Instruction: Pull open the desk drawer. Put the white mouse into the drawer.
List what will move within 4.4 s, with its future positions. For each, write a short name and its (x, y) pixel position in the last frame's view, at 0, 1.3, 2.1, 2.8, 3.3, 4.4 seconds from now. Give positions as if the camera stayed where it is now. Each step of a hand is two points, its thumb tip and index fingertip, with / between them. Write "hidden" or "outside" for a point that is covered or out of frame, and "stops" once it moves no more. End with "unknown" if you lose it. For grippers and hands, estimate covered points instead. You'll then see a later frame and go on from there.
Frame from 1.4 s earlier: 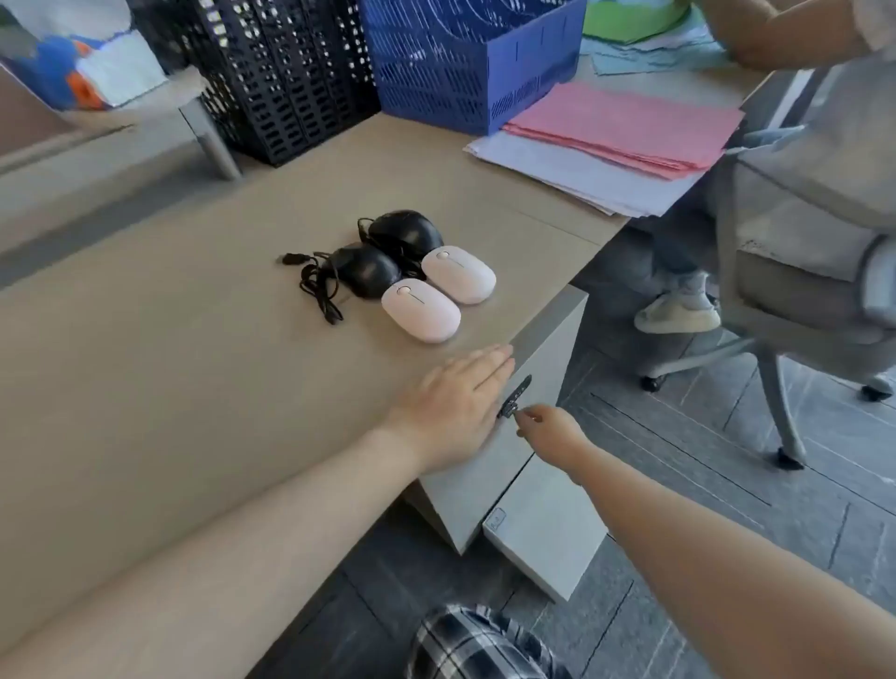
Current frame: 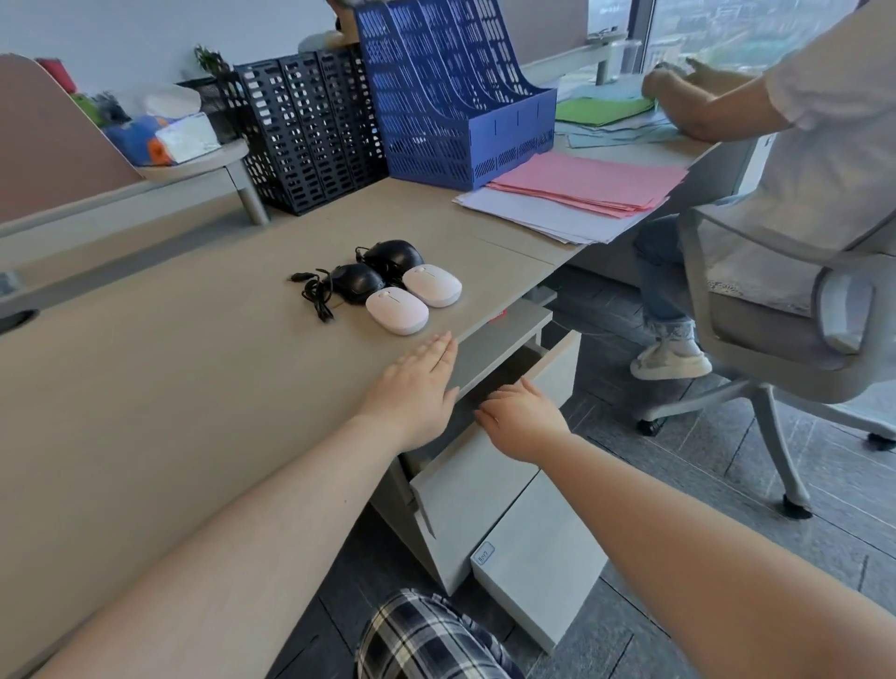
light wood desk drawer: (493, 437) (561, 496) stops
white wireless mouse: (398, 309) (398, 309) (405, 307) (511, 383) (517, 457) (509, 466)
white wireless mouse: (433, 284) (433, 284) (431, 283) (553, 376) (527, 428) (533, 437)
left hand: (456, 380)/(452, 329) (425, 371)/(415, 335) (437, 318)/(385, 279) (548, 408)/(487, 340) (541, 472)/(498, 419) (520, 414)/(499, 392)
right hand: (476, 407)/(479, 417) (520, 399)/(536, 418) (427, 293)/(438, 263) (551, 405)/(572, 350) (534, 451)/(546, 416) (525, 404)/(522, 389)

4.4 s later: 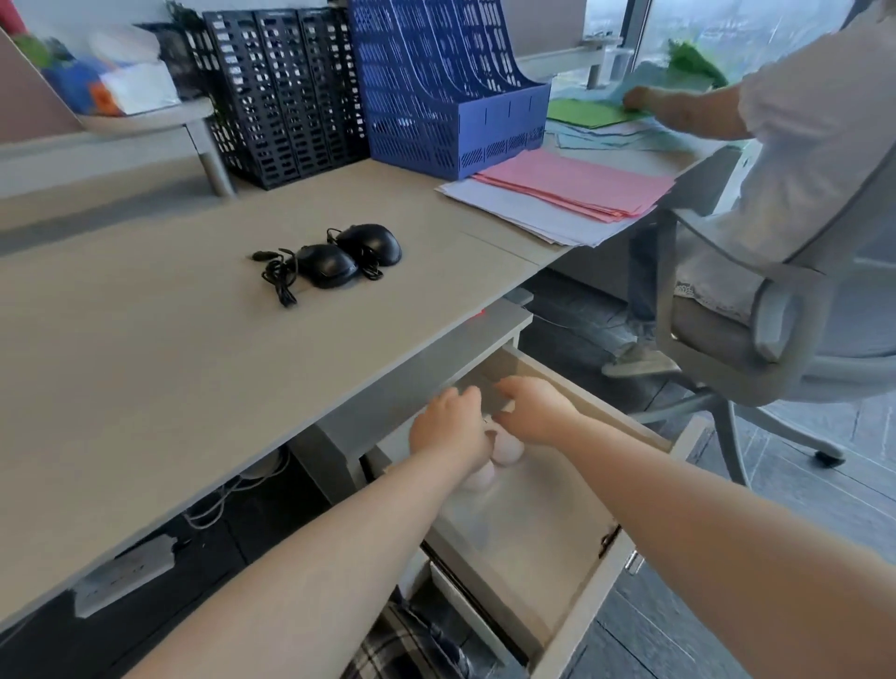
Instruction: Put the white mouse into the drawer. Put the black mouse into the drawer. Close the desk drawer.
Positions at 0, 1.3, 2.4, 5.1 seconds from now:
light wood desk drawer: (539, 518) (539, 518) (539, 518) (472, 455)
black wired mouse: (325, 265) (308, 270) (472, 413) (427, 447)
black wired mouse: (368, 245) (362, 254) (579, 450) (462, 413)
left hand: (493, 422)/(473, 397) (352, 279)/(336, 259) (509, 449)/(519, 421) (420, 310)/(386, 291)
right hand: (498, 411)/(496, 394) (349, 258)/(364, 232) (557, 464)/(564, 425) (516, 394)/(531, 384)

